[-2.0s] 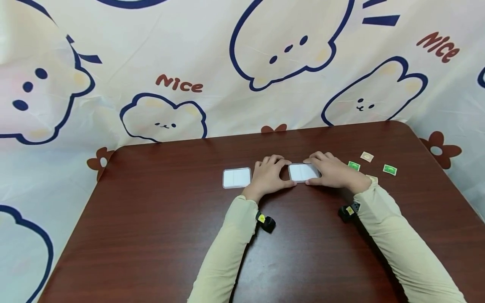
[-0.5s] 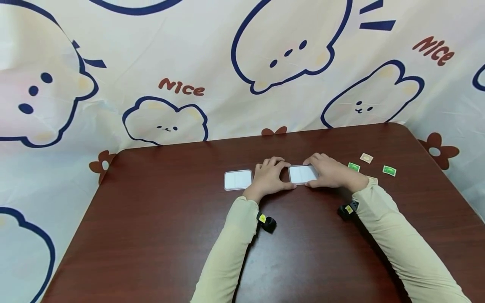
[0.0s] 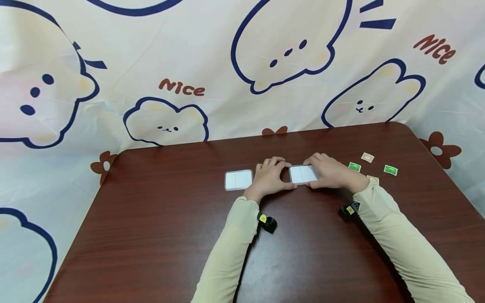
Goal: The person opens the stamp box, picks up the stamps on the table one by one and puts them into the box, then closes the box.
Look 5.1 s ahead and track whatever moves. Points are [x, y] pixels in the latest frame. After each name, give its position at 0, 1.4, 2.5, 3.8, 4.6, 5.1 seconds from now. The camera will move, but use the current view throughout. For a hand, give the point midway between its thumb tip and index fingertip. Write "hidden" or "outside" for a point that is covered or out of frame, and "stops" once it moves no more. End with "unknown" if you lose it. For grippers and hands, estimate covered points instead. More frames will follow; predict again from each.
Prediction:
clear plastic box lid: [304, 173] [303, 173] [303, 173] [306, 176] [308, 199] [313, 211]
right hand: [301, 173] [299, 172] [299, 173] [303, 176] [307, 199] [310, 210]

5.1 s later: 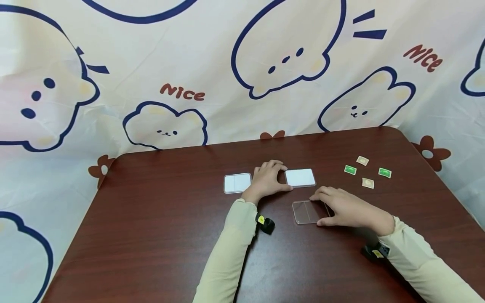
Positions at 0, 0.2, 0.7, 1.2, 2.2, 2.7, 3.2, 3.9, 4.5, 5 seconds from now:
left hand: [285, 178] [285, 178] [285, 178] [285, 177] [271, 168] [243, 172] [228, 178] [226, 183] stops
right hand: [308, 211] [309, 213] [310, 214] [309, 214] [294, 189] [268, 180] [250, 179] [240, 183] stops

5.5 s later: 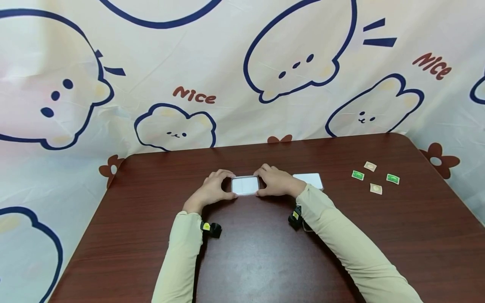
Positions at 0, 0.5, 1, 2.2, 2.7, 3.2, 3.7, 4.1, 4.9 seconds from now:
clear plastic box lid: [246, 185] [246, 185] [248, 185] [255, 221] [252, 231] [249, 233] [248, 234] [262, 236] [262, 236]
right hand: [250, 184] [251, 186] [254, 184] [260, 217] [255, 226] [254, 229] [253, 229] [254, 228] [302, 191]

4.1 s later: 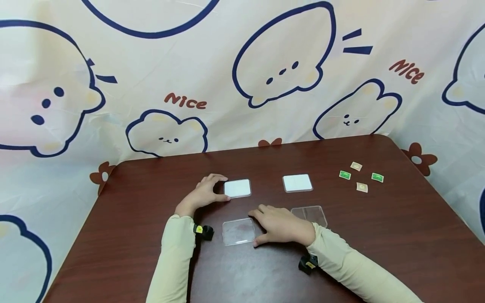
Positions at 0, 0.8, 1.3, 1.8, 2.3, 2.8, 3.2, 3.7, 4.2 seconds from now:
beige postage stamp: [362, 187] [362, 187] [362, 187] [362, 187] [362, 187] [362, 187] [361, 188] [356, 188] [327, 183]
left hand: [224, 188] [251, 170] [268, 173] [278, 177] [282, 179] [282, 183] stops
right hand: [246, 229] [291, 191] [343, 178] [358, 184] [357, 186] [356, 188] [356, 190] [351, 189] [322, 183]

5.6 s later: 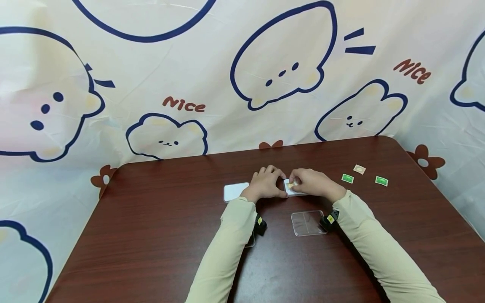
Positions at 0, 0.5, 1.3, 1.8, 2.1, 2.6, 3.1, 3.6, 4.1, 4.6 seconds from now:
beige postage stamp: [359, 169] [359, 169] [359, 169] [359, 169] [359, 169] [359, 169] [359, 169] [359, 169] [358, 167] [345, 166]
right hand: [287, 185] [290, 184] [320, 167] [346, 155] [353, 159] [355, 164] [354, 166] [354, 169] [354, 167] [341, 167]

